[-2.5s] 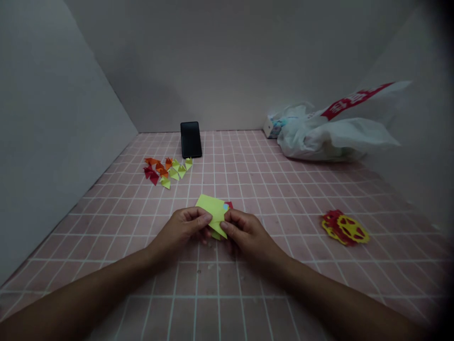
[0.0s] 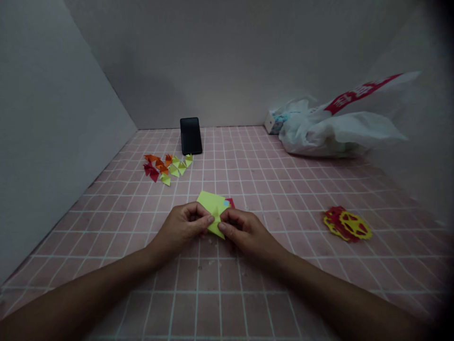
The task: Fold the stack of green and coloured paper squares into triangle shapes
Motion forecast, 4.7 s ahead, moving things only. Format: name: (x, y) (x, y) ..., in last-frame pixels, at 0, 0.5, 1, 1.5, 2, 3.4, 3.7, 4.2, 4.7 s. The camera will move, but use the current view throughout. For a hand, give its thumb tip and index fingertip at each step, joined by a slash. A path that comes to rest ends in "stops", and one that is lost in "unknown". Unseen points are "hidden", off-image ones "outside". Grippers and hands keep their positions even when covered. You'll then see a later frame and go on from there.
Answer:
yellow-green folded paper: (216, 223) (217, 229) (215, 230) (216, 232) (221, 227) (216, 217) stops

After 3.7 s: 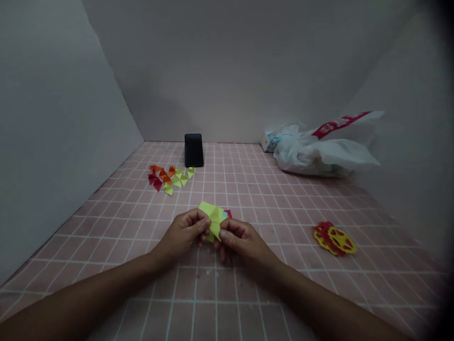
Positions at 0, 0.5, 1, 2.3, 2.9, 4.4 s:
yellow-green folded paper: (215, 224) (217, 227) (216, 227) (218, 231) stops
left hand: (214, 220)/(206, 228) (216, 226)/(210, 235) (214, 225)/(207, 233) (215, 226)/(210, 234) (218, 232)/(213, 239) (212, 242)/(215, 246)
right hand: (217, 232)/(219, 241) (216, 235)/(222, 245) (217, 235)/(228, 245) (221, 234)/(223, 241) (223, 239)/(225, 245) (222, 243)/(219, 248)

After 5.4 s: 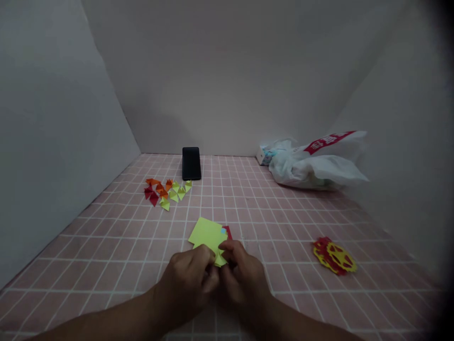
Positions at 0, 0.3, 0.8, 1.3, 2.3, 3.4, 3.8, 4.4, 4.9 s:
left hand: (208, 264)/(214, 270) (208, 262)/(214, 270) (210, 263)/(213, 271) (208, 260)/(211, 266) (211, 269)/(214, 280) (216, 251)/(214, 259) (217, 252)/(209, 261) (219, 250)/(211, 258) (219, 253)/(212, 258)
right hand: (226, 266)/(218, 252) (225, 263)/(224, 277) (227, 261)/(223, 274) (229, 265)/(222, 276) (230, 258)/(223, 268) (226, 255)/(220, 263) (223, 258)/(218, 265) (227, 258)/(218, 260) (228, 258)/(221, 266)

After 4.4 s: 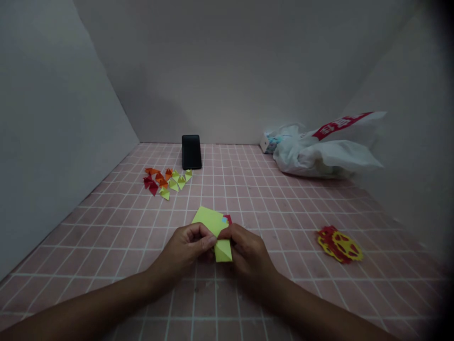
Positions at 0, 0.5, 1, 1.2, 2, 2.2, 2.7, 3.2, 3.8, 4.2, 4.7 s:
left hand: (220, 238)/(212, 246) (220, 241)/(213, 246) (218, 240)/(211, 246) (217, 236)/(210, 243) (219, 235)/(214, 241) (220, 240)/(216, 242) (222, 247)/(217, 248) (220, 246)/(211, 251) (219, 236)/(213, 242) (219, 236)/(218, 237) (220, 243)/(217, 239)
right hand: (228, 246)/(219, 248) (229, 247)/(222, 254) (225, 242)/(219, 241) (223, 242)/(216, 237) (228, 240)/(223, 233) (230, 243)/(223, 241) (232, 242)/(224, 248) (226, 245)/(226, 254) (223, 241)/(223, 230) (226, 247)/(214, 236) (224, 243)/(220, 223)

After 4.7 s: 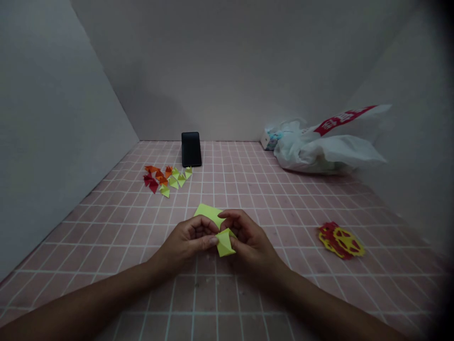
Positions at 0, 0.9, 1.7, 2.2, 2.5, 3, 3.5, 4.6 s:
yellow-green folded paper: (225, 242) (218, 228) (215, 237) (213, 247) (210, 245) (215, 245) (216, 246) (217, 254)
left hand: (220, 239)/(217, 235) (216, 230)/(208, 230) (214, 232)/(214, 236) (210, 234)/(209, 242) (206, 233)/(204, 241) (211, 239)/(212, 244) (214, 240)/(213, 246) (217, 246)/(215, 250)
right hand: (223, 239)/(219, 219) (221, 235)/(220, 230) (221, 238)/(222, 244) (220, 238)/(219, 241) (215, 252)/(216, 251) (220, 239)/(221, 248) (220, 241)/(223, 250) (218, 243)/(221, 249)

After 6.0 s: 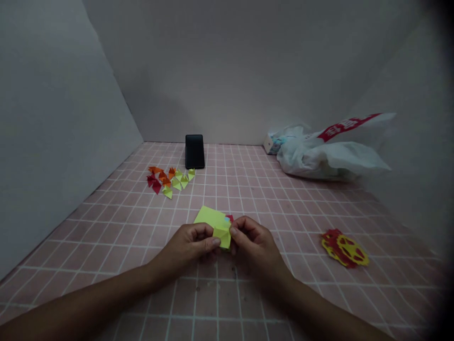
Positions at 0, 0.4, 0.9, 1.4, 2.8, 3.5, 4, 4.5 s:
yellow-green folded paper: (222, 237) (222, 236) (222, 236) (221, 240) (220, 249) (220, 246) stops
left hand: (223, 241)/(218, 249) (223, 242)/(215, 251) (222, 241)/(216, 249) (222, 243)/(215, 253) (221, 243)/(216, 243) (218, 241)/(214, 247) (218, 243)/(216, 231) (219, 240)/(214, 244)
right hand: (230, 226)/(234, 236) (231, 228)/(234, 238) (231, 228)/(234, 238) (230, 232)/(232, 240) (226, 240)/(228, 248) (227, 236)/(225, 246) (224, 241)/(225, 248) (224, 239)/(225, 245)

